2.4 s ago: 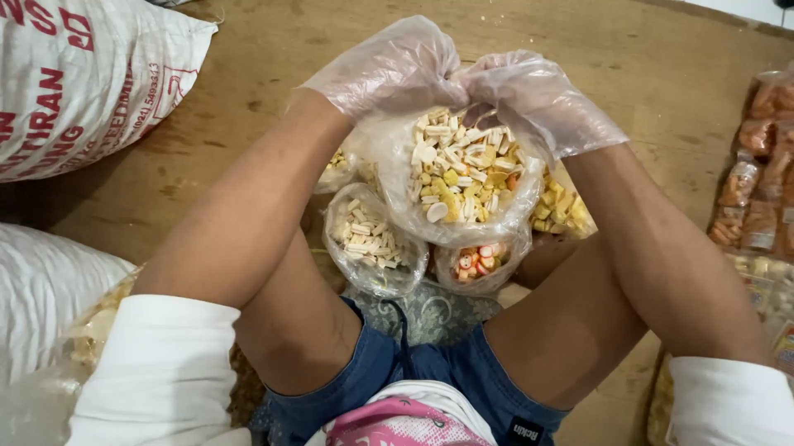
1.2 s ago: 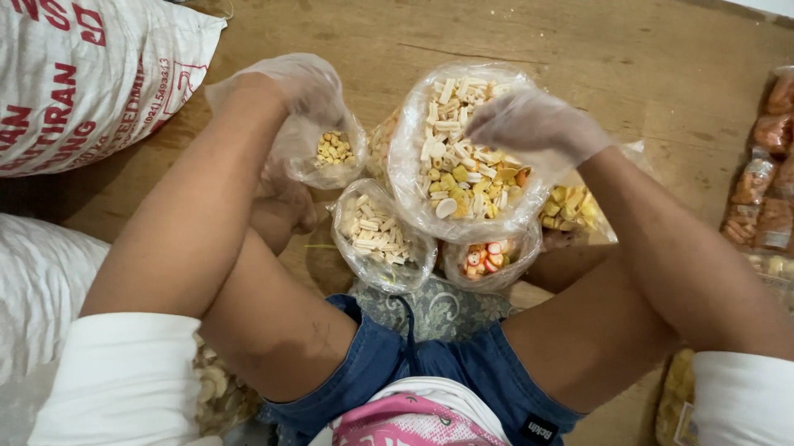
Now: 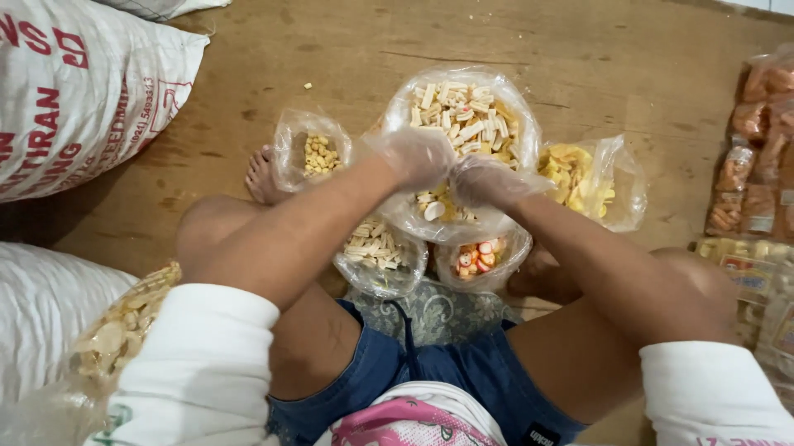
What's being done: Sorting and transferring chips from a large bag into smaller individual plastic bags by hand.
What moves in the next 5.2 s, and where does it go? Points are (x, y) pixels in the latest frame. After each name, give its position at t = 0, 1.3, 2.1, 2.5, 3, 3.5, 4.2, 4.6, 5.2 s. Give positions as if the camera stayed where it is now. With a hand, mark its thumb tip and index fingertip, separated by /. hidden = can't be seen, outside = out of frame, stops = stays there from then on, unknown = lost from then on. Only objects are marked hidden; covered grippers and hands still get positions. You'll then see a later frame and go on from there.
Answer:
left hand: (424, 164)/(418, 171) (438, 175)/(434, 187) (449, 171)/(447, 181) (491, 166)/(491, 170) (464, 146)/(455, 155) (426, 165)/(418, 181) (400, 129)/(400, 141) (311, 132)/(309, 125) (343, 138)/(337, 121)
right hand: (461, 183)/(471, 194) (583, 202)/(577, 195) (513, 224)/(519, 217) (532, 186)/(523, 154) (547, 183)/(538, 163) (569, 200)/(569, 185) (541, 152)/(516, 153) (506, 161)/(476, 159) (433, 193)/(418, 178)

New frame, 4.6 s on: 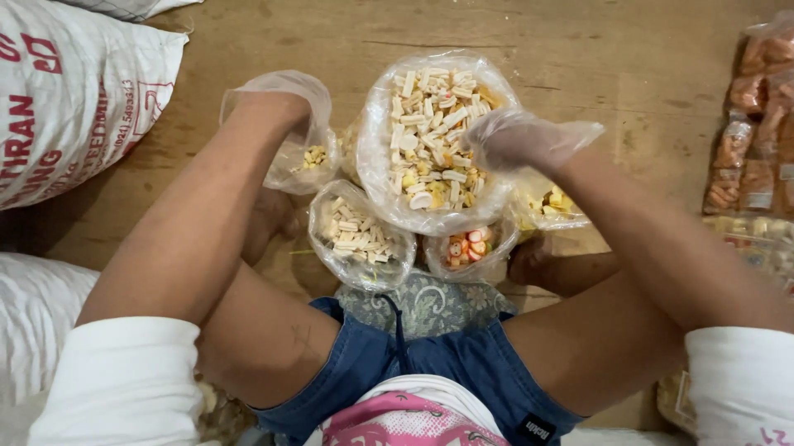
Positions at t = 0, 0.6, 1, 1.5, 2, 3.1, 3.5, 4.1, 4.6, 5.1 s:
left hand: (297, 130)/(295, 122) (330, 134)/(324, 117) (321, 157)/(327, 121) (334, 153)/(333, 126) (347, 147)/(340, 138) (398, 146)/(388, 140) (369, 136)/(360, 131) (395, 138)/(380, 129) (410, 109)/(388, 126) (400, 134)/(377, 139)
right hand: (493, 150)/(464, 149) (423, 186)/(408, 171) (419, 175)/(406, 167) (423, 165)/(419, 172) (426, 172)/(423, 178) (398, 137)/(396, 131) (395, 121)/(394, 118) (401, 122)/(393, 114) (416, 110)/(402, 126) (400, 116)/(397, 130)

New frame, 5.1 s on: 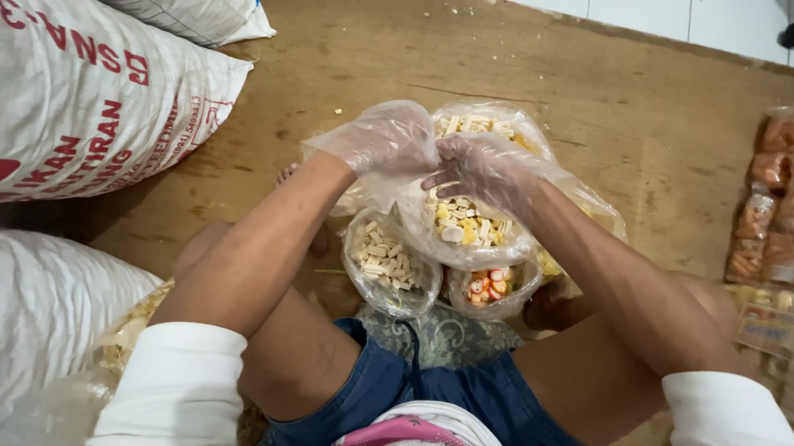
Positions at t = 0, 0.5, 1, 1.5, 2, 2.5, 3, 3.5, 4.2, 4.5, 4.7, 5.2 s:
left hand: (439, 161)/(415, 164) (365, 160)/(354, 146) (468, 153)/(448, 141) (440, 169)/(432, 166) (379, 179)/(368, 170) (421, 162)/(409, 162) (433, 176)/(424, 186) (415, 229)/(412, 198) (397, 225)/(400, 216) (419, 219)/(416, 214) (413, 193)/(411, 192) (430, 186)/(419, 193)
right hand: (440, 145)/(436, 157) (455, 119)/(432, 140) (475, 119)/(455, 135) (451, 146)/(444, 158) (442, 241)/(445, 257) (442, 251)/(433, 252) (471, 213)/(470, 207) (476, 194)/(473, 179) (478, 196)/(478, 202) (472, 195)/(474, 185) (452, 204)/(460, 199) (472, 196)/(444, 191)

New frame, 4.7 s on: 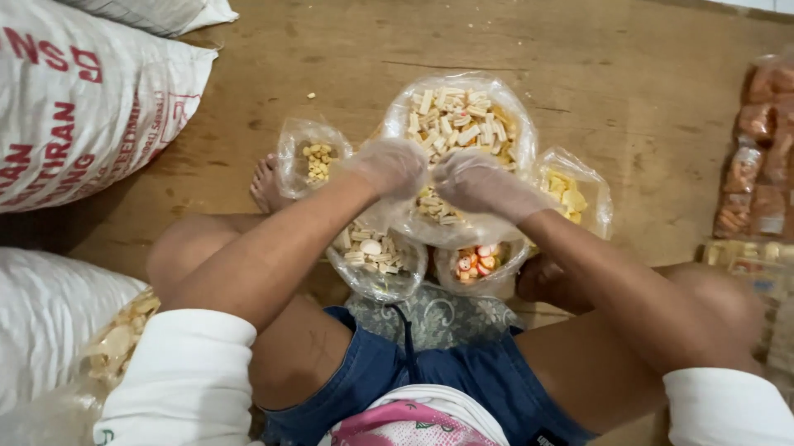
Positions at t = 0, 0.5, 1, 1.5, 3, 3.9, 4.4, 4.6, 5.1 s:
left hand: (398, 184)/(396, 184) (416, 177)/(405, 185) (400, 169)/(389, 188) (424, 192)/(413, 199) (436, 181)/(437, 188) (355, 129)/(352, 140) (358, 130)/(351, 143) (372, 149)/(364, 157) (399, 172)/(397, 184)
right hand: (438, 193)/(446, 189) (457, 184)/(429, 181) (445, 195)/(444, 191) (491, 188)/(494, 185) (527, 177)/(535, 172) (466, 200)/(453, 198) (455, 188)/(466, 203) (460, 199)/(469, 207) (464, 190)/(467, 189)

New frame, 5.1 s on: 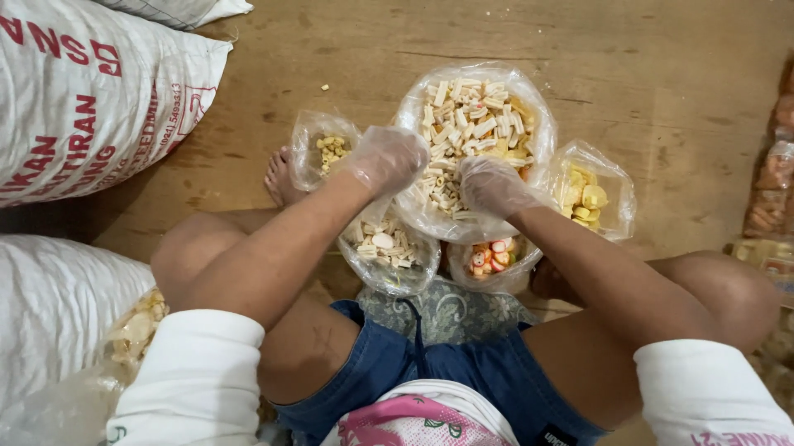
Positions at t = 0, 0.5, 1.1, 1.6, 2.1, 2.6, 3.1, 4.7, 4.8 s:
left hand: (405, 163)/(403, 175) (432, 166)/(426, 189) (430, 185)/(428, 191) (432, 178)/(434, 184) (428, 186)/(424, 189) (460, 174)/(454, 169) (387, 115)/(377, 123) (404, 155)/(397, 150) (416, 160)/(403, 152)
right hand: (471, 183)/(474, 181) (477, 168)/(486, 169) (625, 187)/(609, 183) (615, 183)/(597, 169) (586, 174)/(566, 160) (571, 181)/(562, 169) (547, 160)/(521, 166) (500, 170)/(506, 162) (490, 167)/(502, 155)

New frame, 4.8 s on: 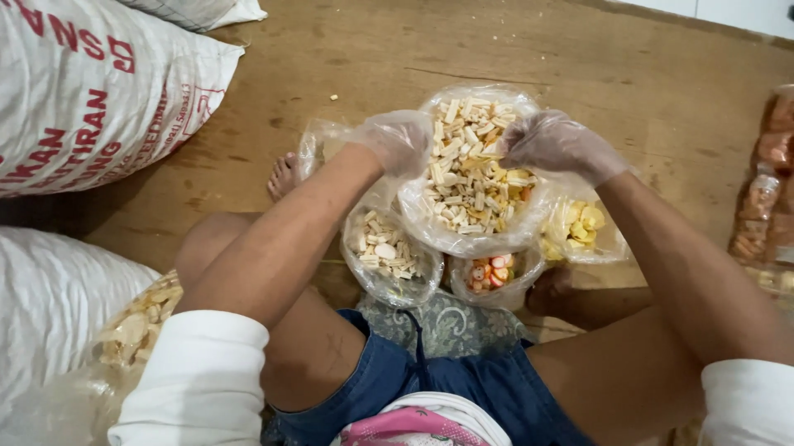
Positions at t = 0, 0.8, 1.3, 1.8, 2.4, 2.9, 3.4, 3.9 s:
flat yellow chip: (491, 152) (572, 187) hidden hidden hidden hidden hidden hidden
left hand: (426, 165)/(412, 157) (495, 160)/(481, 160) (503, 150)/(479, 155) (514, 153)/(508, 138) (541, 169)/(525, 166) (482, 143)/(475, 153) (526, 153)/(521, 159) (540, 172)/(534, 175)
right hand: (498, 174)/(510, 163) (588, 194)/(587, 183) (581, 188)/(564, 162) (585, 181)/(573, 181) (593, 182)/(593, 179) (607, 200)/(615, 196) (579, 181)/(576, 164) (587, 190)/(595, 192)

